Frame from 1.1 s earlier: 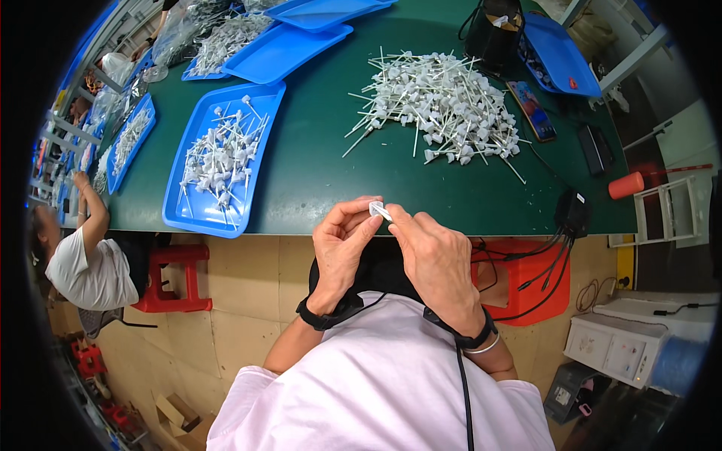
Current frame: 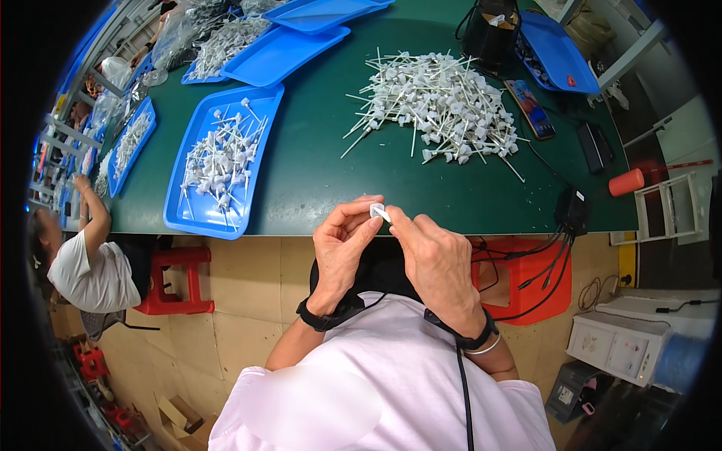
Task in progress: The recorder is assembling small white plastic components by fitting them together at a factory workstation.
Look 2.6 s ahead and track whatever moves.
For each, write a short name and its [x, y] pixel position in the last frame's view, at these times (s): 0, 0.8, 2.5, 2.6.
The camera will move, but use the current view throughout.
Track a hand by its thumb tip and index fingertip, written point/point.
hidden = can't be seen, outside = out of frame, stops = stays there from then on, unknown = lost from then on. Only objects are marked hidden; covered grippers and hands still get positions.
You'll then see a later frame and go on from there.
right hand: [397, 231]/[393, 211] [397, 227]/[390, 226] [395, 227]/[392, 216] [394, 227]/[392, 216]

